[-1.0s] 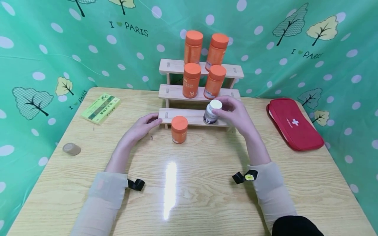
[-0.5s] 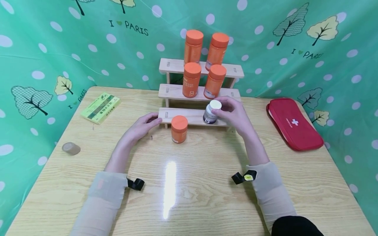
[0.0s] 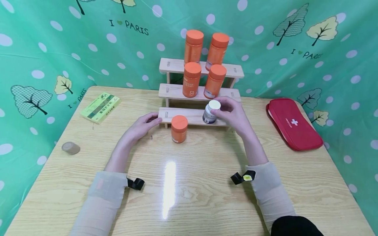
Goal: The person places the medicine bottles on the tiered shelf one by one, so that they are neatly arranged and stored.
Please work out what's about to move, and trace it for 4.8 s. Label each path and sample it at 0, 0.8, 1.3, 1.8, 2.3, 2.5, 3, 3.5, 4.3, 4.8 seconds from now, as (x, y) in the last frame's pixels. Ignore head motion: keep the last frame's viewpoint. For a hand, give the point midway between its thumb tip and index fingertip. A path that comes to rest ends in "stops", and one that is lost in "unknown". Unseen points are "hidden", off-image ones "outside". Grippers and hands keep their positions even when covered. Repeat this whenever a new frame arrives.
short orange medicine bottle: (180, 129) (180, 129) (180, 129) (180, 129) (180, 129) (180, 129) (179, 129) (179, 130) (183, 121) (188, 111)
right hand: (210, 105) (210, 105) (216, 101) (224, 92) (192, 105) (183, 111) (175, 122) (175, 124) (178, 115) (184, 106)

